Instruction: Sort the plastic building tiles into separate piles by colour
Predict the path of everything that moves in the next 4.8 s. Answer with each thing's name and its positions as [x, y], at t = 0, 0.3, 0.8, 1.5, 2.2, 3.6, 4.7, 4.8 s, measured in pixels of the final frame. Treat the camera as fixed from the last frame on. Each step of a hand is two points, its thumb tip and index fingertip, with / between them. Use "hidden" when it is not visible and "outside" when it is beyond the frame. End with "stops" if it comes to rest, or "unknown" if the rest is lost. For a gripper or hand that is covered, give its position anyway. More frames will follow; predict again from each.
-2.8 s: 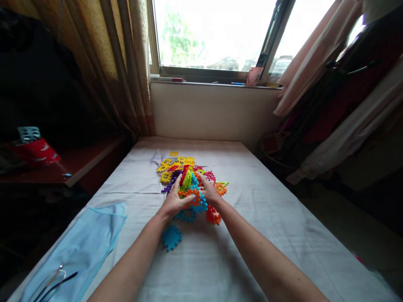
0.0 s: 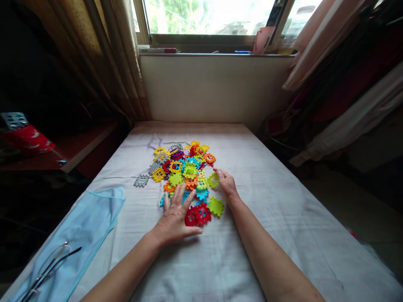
green window tile: hidden hidden hidden [214, 174] [214, 172] [228, 168] stops
solid green tile: [216, 206] [216, 206] hidden hidden hidden hidden [211, 191] [211, 191]
left hand: [198, 226]/[194, 191] [186, 193]/[179, 175] [148, 175]/[150, 170] [140, 168]/[150, 163] stops
right hand: [216, 169]/[210, 170] [217, 171]/[211, 170] [193, 204]/[198, 179] [230, 166]/[225, 168] [217, 173]/[216, 174] [221, 180]/[223, 182] [217, 195]/[215, 190] [217, 195]/[214, 189]

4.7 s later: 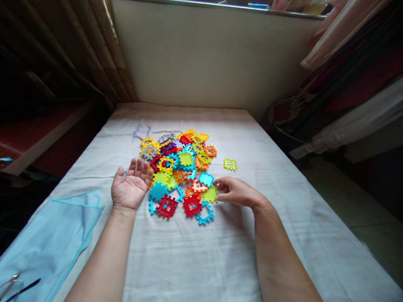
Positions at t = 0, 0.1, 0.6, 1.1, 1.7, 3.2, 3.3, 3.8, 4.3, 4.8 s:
solid green tile: [210, 195] [210, 195] [210, 197] [210, 200] hidden [231, 161] stops
green frame tile: hidden hidden hidden hidden hidden hidden hidden [201, 162] [206, 162] [210, 166]
solid blue tile: [206, 179] [206, 179] [206, 179] [206, 179] [206, 179] [202, 191] [201, 195] stops
left hand: [122, 167]/[132, 160] [122, 167]/[132, 160] [122, 168]/[126, 172] [141, 172]/[139, 164] stops

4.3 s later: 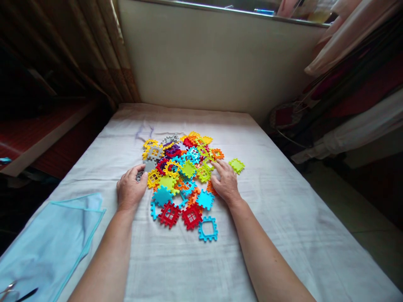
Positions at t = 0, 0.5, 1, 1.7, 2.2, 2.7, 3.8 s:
green frame tile: [210, 165] [214, 169] [251, 165] [248, 168] stops
green openwork tile: [203, 174] [203, 174] [203, 174] [203, 174] [204, 174] [236, 165] [237, 165]
right hand: [214, 174]/[210, 164] [212, 175]/[211, 174] [245, 166]/[252, 156] [234, 166]/[231, 161] [202, 183]/[204, 175] [232, 165]/[232, 161] [204, 184]/[199, 169]

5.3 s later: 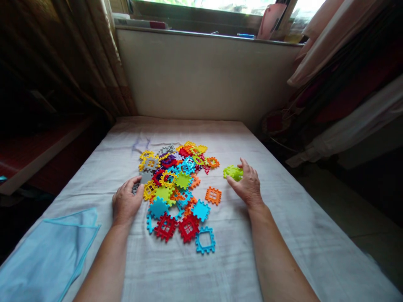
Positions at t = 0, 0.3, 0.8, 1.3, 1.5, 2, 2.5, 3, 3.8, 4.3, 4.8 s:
solid green tile: [182, 180] [182, 180] [182, 180] [182, 180] [181, 181] [234, 170] [240, 176] stops
solid green tile: [163, 193] [163, 193] [163, 193] [163, 193] [163, 193] [163, 193] [163, 193] [163, 193] [163, 193] [165, 198] [190, 182]
solid blue tile: [159, 208] [159, 208] [159, 208] [159, 208] [159, 208] [159, 208] [159, 208] [159, 208] [166, 216] [162, 218] [159, 228]
right hand: [229, 176]/[238, 158] [236, 176]/[248, 162] [212, 178]/[211, 171] [184, 196]/[183, 184] [185, 195]/[184, 183] [241, 169]/[241, 163] [249, 175]/[247, 170] [209, 180]/[203, 178] [173, 215]/[177, 221] [172, 206]/[167, 195] [199, 180]/[196, 182]

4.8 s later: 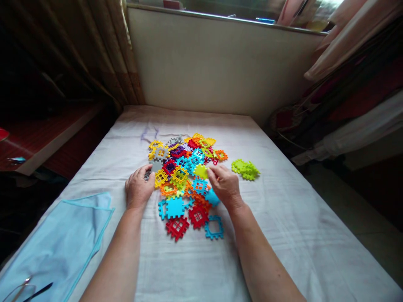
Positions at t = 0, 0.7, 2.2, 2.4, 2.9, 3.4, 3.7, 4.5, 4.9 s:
solid green tile: [202, 172] [245, 178] [243, 182] stops
green plastic tile: [178, 191] [178, 191] [237, 166] [241, 169] [241, 168] [241, 168] hidden hidden hidden
yellow frame tile: [180, 174] [180, 174] [180, 174] [180, 174] [180, 174] [172, 194] [167, 208] stops
right hand: [210, 170]/[206, 173] [251, 167]/[249, 167] [240, 166]/[239, 167] [244, 170]/[244, 170] [218, 171]/[215, 166] [178, 191]/[179, 194] [182, 187]/[180, 186] [180, 186]/[181, 177] [172, 190]/[174, 178]

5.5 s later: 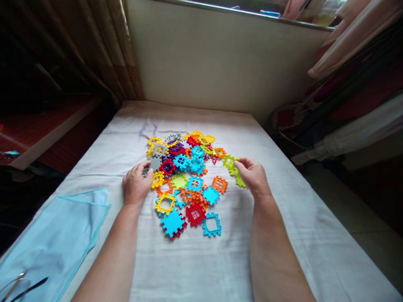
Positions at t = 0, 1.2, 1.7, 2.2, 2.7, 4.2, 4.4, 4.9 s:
solid green tile: [179, 181] [179, 181] [177, 183] [177, 183] [215, 165] [212, 165] [207, 170] [203, 168]
blue window tile: [195, 184] hidden hidden hidden [211, 190] [193, 171] [192, 170] hidden
right hand: [232, 162]/[231, 164] [192, 180]/[189, 180] [172, 191]/[180, 179] [173, 191]/[177, 178] [217, 161]/[215, 159] [212, 168]/[218, 167] [210, 168]/[215, 167] [206, 168]/[211, 167]

